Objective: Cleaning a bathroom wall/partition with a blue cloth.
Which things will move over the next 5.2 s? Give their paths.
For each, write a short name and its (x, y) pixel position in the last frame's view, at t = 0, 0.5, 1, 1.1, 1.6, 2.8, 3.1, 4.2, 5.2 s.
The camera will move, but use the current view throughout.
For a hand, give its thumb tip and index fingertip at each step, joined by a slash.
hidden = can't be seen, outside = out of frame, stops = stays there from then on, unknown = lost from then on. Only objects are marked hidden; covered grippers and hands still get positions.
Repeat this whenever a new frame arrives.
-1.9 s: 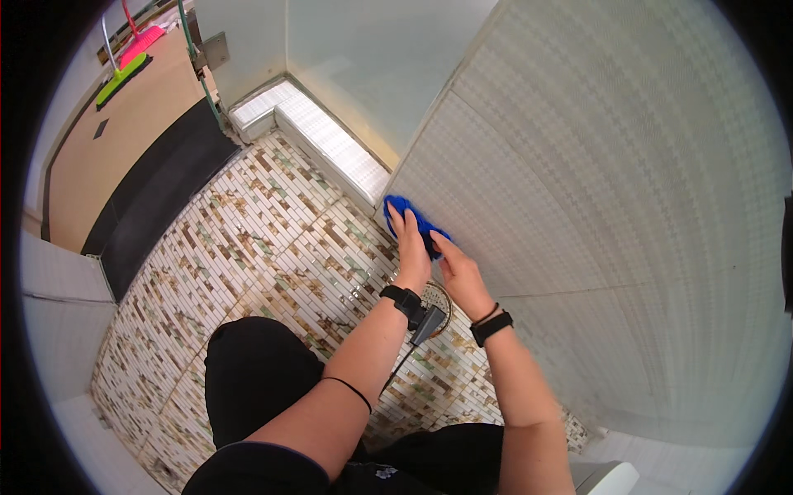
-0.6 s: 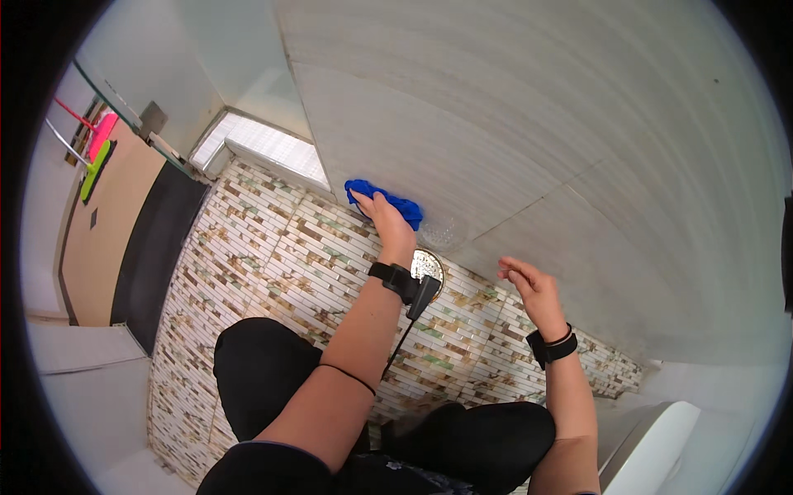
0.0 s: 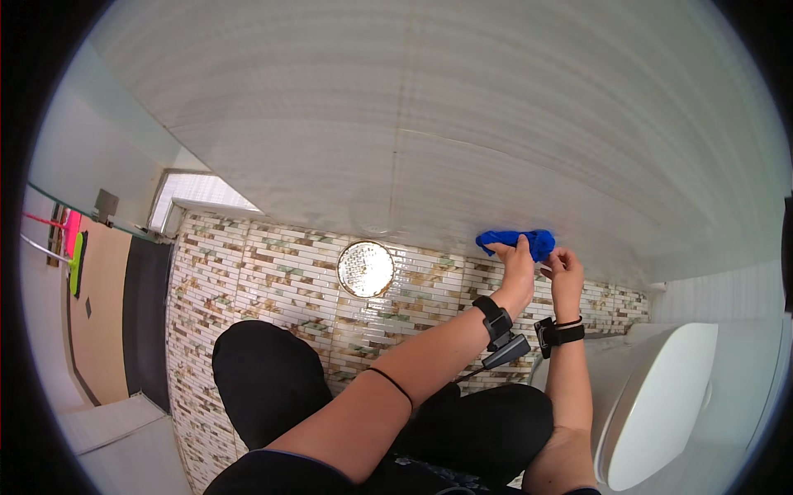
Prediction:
blue cloth: (517, 243) (422, 237) (502, 255) (497, 254) (411, 238) hidden hidden hidden hidden
left hand: (524, 237)/(492, 242) (414, 229)/(397, 221) (516, 261)/(518, 256) (511, 265)/(513, 258) (417, 246)/(417, 240) unknown
right hand: (554, 255)/(551, 252) (455, 258)/(451, 244) (540, 274)/(535, 267) (539, 276)/(533, 270) (509, 263)/(502, 259) unknown

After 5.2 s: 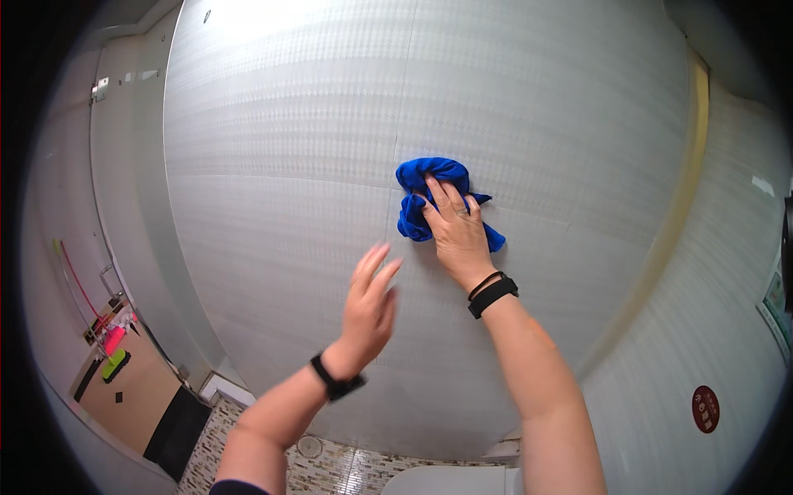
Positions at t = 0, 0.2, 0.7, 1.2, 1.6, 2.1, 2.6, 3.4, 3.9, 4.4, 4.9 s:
blue cloth: (437, 200) (438, 196) (455, 208) (433, 97) (431, 144) (423, 174) (485, 76) (554, 119) (565, 179) (604, 127) (605, 192)
left hand: (395, 296)/(402, 267) (472, 215)/(471, 169) (463, 239)/(475, 199) (438, 92)/(463, 68) (434, 160)/(450, 127) (452, 201)/(473, 173) (488, 101)/(537, 79) (581, 155)/(596, 132) (580, 217)/(601, 197) (624, 162)/(638, 144) (615, 230)/(635, 213)
right hand: (444, 220)/(429, 200) (443, 220)/(431, 193) (486, 214)/(478, 196) (462, 122)/(473, 86) (463, 171)/(461, 137) (479, 194)/(477, 165) (564, 219)/(557, 207) (561, 248)/(557, 239) (583, 254)/(582, 245) (587, 257)/(589, 248) (586, 266)/(586, 257)

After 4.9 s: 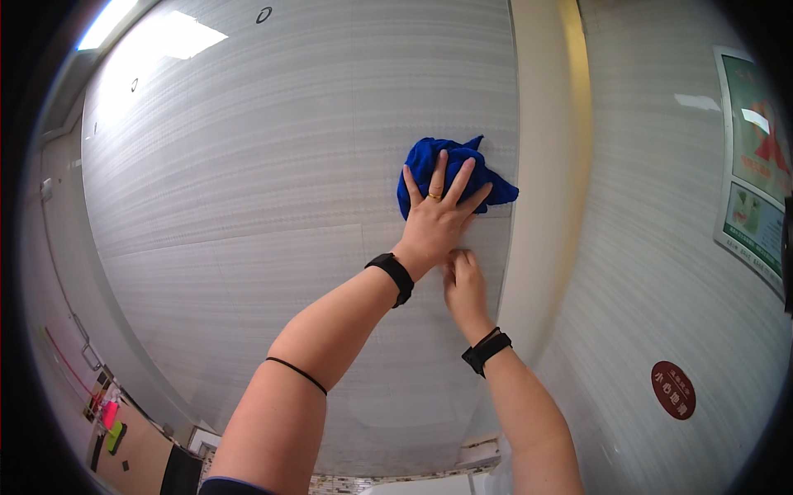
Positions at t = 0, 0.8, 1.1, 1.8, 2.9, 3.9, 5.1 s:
blue cloth: (450, 178) (486, 171) (484, 262) (460, 209) (406, 232) (339, 244) (277, 227)
left hand: (477, 216)/(495, 190) (516, 205)/(530, 183) (499, 294)/(516, 276) (486, 242)/(503, 219) (437, 266)/(449, 239) (374, 274)/(377, 247) (316, 247)/(308, 218)
right hand: (453, 265)/(451, 255) (508, 300)/(502, 291) (514, 315)/(511, 303) (502, 300)/(499, 286) (433, 293)/(434, 286) (378, 304)/(378, 298) (328, 307)/(327, 298)

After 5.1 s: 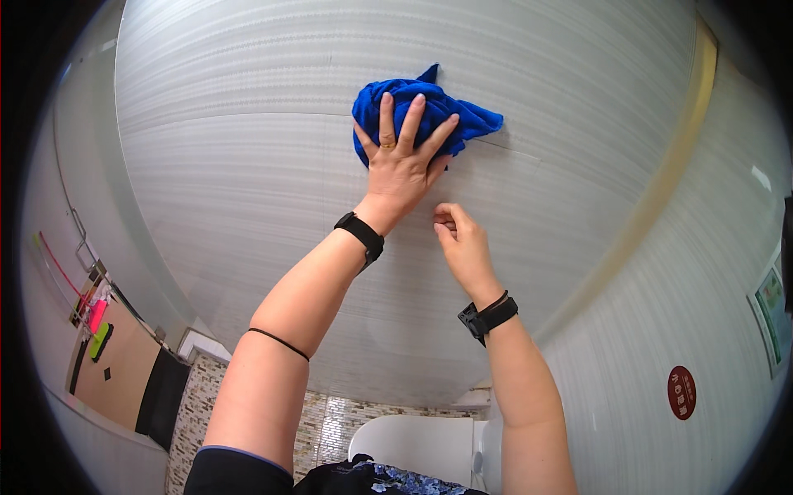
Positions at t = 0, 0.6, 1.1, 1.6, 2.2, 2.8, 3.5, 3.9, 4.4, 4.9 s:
blue cloth: (413, 121) (386, 203) (368, 155) (362, 267) (403, 198) (416, 271) (476, 213) (470, 278) (531, 216) (509, 285)
left hand: (451, 157)/(462, 124) (413, 234)/(423, 212) (403, 187)/(407, 158) (377, 291)/(389, 280) (420, 226)/(444, 209) (423, 293)/(448, 287) (480, 239)/(509, 222) (466, 300)/(498, 294) (525, 242)/(553, 225) (494, 301)/(529, 295)
right hand: (441, 225)/(441, 215) (427, 243)/(428, 236) (410, 215)/(407, 198) (388, 282)/(388, 266) (438, 228)/(446, 200) (444, 291)/(451, 274) (505, 239)/(517, 220) (493, 296)/(504, 286) (549, 244)/(567, 228) (521, 300)/(535, 291)

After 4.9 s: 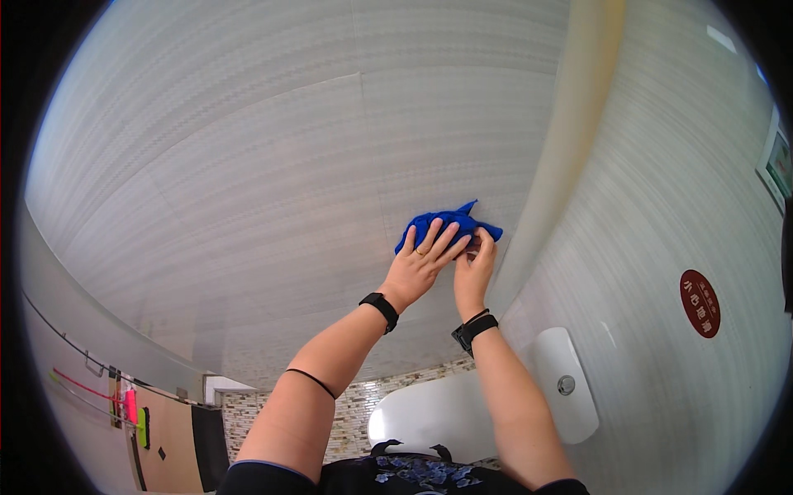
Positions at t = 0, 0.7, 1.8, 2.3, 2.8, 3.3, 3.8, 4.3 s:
blue cloth: (445, 230) (497, 122) (404, 223) (267, 234) (267, 249) (301, 263) (329, 307) (300, 229)
left hand: (436, 253)/(471, 235) (506, 152)/(531, 123) (392, 245)/(418, 221) (251, 251)/(263, 232) (291, 274)/(274, 249) (326, 278)/(320, 267) (353, 318)/(340, 311) (332, 230)/(320, 212)
right hand: (467, 243)/(479, 227) (521, 149)/(538, 117) (431, 246)/(443, 216) (299, 256)/(285, 235) (302, 258)/(288, 243) (328, 271)/(313, 261) (357, 318)/(344, 313) (356, 260)/(341, 237)

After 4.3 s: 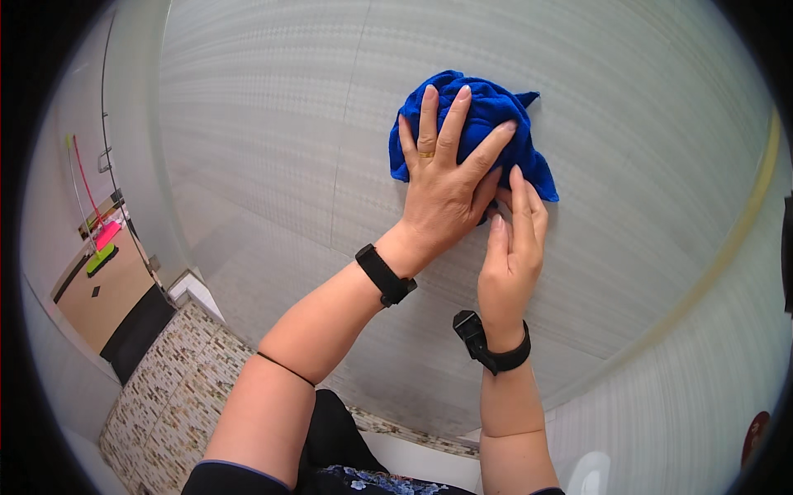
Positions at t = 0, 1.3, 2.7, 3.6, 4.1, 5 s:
blue cloth: (466, 136) (516, 210) (546, 318) (642, 261) (590, 333) (548, 384)
left hand: (497, 168)/(512, 129) (538, 242)/(564, 222) (536, 350)/(567, 345) (513, 313)/(545, 293) (439, 337)/(452, 312) (417, 339)/(421, 308)
right hand: (505, 220)/(516, 172) (543, 274)/(552, 244) (544, 359)/(567, 343) (607, 259)/(655, 250) (562, 328)/(607, 327) (539, 379)/(567, 392)

